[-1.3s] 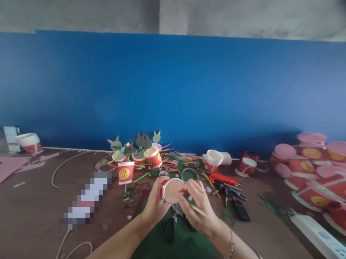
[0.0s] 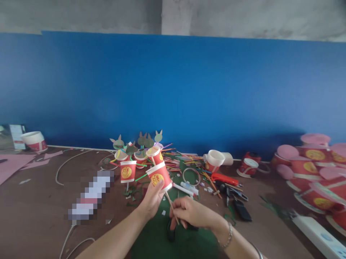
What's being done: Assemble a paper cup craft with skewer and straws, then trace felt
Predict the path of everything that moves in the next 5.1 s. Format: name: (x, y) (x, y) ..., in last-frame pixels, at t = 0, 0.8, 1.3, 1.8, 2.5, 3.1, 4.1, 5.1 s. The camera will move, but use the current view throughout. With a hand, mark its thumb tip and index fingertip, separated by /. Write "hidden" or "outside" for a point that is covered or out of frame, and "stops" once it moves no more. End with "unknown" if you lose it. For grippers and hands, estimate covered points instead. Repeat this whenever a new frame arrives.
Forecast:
red paper cup with yellow emblem: (160, 178) (154, 173) (161, 178) (169, 186) (177, 182) stops
wooden skewer: (171, 206) (171, 227) (199, 179) (213, 192) stops
left hand: (162, 180)/(166, 176) (148, 169)/(159, 175) (159, 175)/(164, 177) (173, 191)/(172, 178) (172, 195)/(166, 168) (173, 194)/(173, 176) (172, 196)/(171, 179) (174, 198)/(171, 180)
right hand: (175, 215)/(173, 219) outside (207, 193)/(204, 196) (178, 201)/(173, 176) (176, 194)/(185, 169) (176, 193)/(184, 171) (175, 195)/(182, 171) (183, 196)/(180, 170)

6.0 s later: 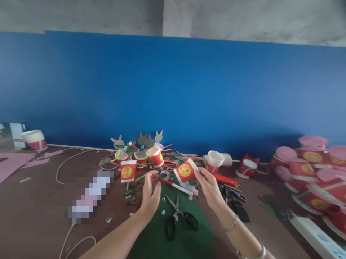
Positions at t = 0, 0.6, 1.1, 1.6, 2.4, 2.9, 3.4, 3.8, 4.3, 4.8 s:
red paper cup with yellow emblem: (185, 171) (160, 177) stops
yellow straw: hidden hidden hidden hidden (190, 171) (181, 214) (180, 213) (181, 214) (179, 210) (181, 210)
pale blue straw: hidden hidden hidden hidden hidden hidden hidden (191, 146) (181, 220) (180, 220)
left hand: (160, 182)/(158, 173) (152, 178)/(151, 170) (157, 185)/(159, 175) (164, 195)/(171, 190) (175, 191)/(182, 199) (178, 190)/(177, 199) (178, 190)/(177, 199) (177, 189)/(178, 198) (177, 189)/(179, 192) (178, 191)/(178, 197)
right hand: (192, 171)/(190, 174) (162, 186)/(155, 182) (192, 166)/(188, 166) (191, 163)/(186, 163) (189, 173)/(189, 173) (190, 170)/(185, 169) (184, 158)/(182, 159) (189, 146)/(185, 145) (172, 202)/(178, 209) (188, 159)/(186, 163)

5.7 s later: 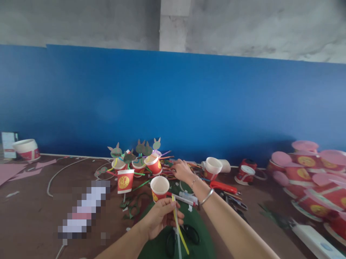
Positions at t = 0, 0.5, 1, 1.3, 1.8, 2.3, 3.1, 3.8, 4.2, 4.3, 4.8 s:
yellow straw: (180, 227) (179, 228) (179, 228) (179, 228) (179, 228) (179, 229) (176, 221) (171, 228) stops
pale blue straw: (178, 237) (178, 237) (178, 236) (178, 236) (178, 239) (178, 238) (177, 241) (172, 241) (172, 244) (173, 246) (171, 247)
pink straw: hidden hidden hidden hidden hidden (186, 163) (179, 225) (179, 238) (177, 237) stops
left hand: (177, 202)/(177, 208) (177, 201)/(177, 208) (177, 201)/(177, 208) (177, 202)/(177, 208) (177, 202)/(178, 208) (178, 202)/(178, 208) (176, 200)/(178, 205) (179, 202)/(179, 210) (180, 204)/(182, 215) (181, 205)/(183, 217) (181, 204)/(182, 212)
right hand: (172, 170)/(171, 171) (174, 172)/(172, 173) (172, 169)/(171, 172) (173, 170)/(171, 172) (175, 177)/(172, 176) (189, 157)/(187, 161) (186, 241)/(175, 239) (178, 196)/(179, 209) (177, 198)/(180, 208) (178, 198)/(180, 208) (178, 199)/(179, 212)

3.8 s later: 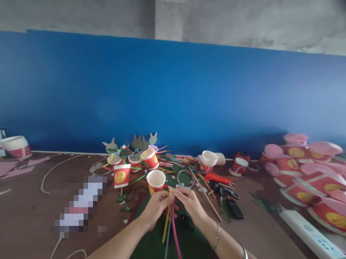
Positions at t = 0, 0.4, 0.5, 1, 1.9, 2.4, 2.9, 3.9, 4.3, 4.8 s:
red paper cup with yellow emblem: (156, 181) (156, 181) (156, 181) (156, 181) (156, 181) (156, 181) (156, 181) (156, 181) (154, 182) (147, 182)
yellow straw: (167, 218) (170, 219) (170, 219) (169, 219) (169, 219) (170, 219) (172, 212) (173, 195) (165, 232) (169, 191)
pink straw: (175, 227) (174, 226) (174, 226) (172, 225) (172, 226) (172, 225) (174, 220) (169, 216) (162, 235) (166, 213)
left hand: (175, 194)/(176, 201) (177, 196)/(178, 206) (177, 197)/(179, 207) (177, 196)/(179, 203) (176, 196)/(179, 204) (179, 198)/(180, 207) (185, 213)/(184, 206) (179, 197)/(177, 206) (179, 201)/(172, 206) (174, 192)/(173, 201)
right hand: (174, 189)/(175, 201) (174, 190)/(176, 199) (174, 190)/(177, 199) (174, 191)/(175, 204) (174, 192)/(170, 192) (173, 190)/(173, 196) (177, 187)/(175, 191) (177, 182)/(174, 186) (156, 187)/(156, 181) (165, 172)/(162, 174)

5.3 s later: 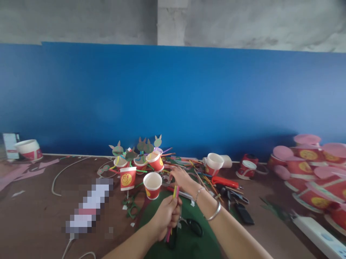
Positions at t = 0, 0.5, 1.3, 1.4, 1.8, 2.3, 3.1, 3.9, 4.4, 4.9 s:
yellow straw: (175, 193) (175, 192) (175, 192) (174, 190) (168, 187) (170, 189) stops
pink straw: (173, 214) (172, 214) (172, 213) (172, 212) (169, 204) stops
small white tape roll: (166, 180) (166, 180) (166, 180) (166, 180) (179, 179) (180, 194) (182, 196) stops
left hand: (180, 194)/(179, 204) (180, 194)/(179, 204) (179, 194)/(178, 202) (178, 194)/(178, 202) (175, 190)/(174, 193) (180, 192)/(177, 196) (182, 195)/(179, 191) stops
right hand: (170, 182)/(169, 179) (176, 179)/(174, 177) (169, 184)/(167, 179) (166, 185)/(165, 182) (181, 176)/(177, 180) (184, 194)/(181, 200) (182, 195)/(182, 203) (182, 195)/(183, 205) (182, 196)/(182, 204) (183, 198)/(181, 204)

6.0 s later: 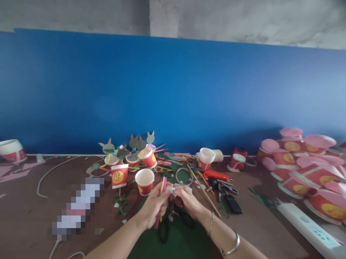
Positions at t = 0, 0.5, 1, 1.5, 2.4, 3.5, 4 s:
yellow straw: (162, 186) (161, 216) (163, 189) (160, 218) (161, 219) (161, 218) (161, 200)

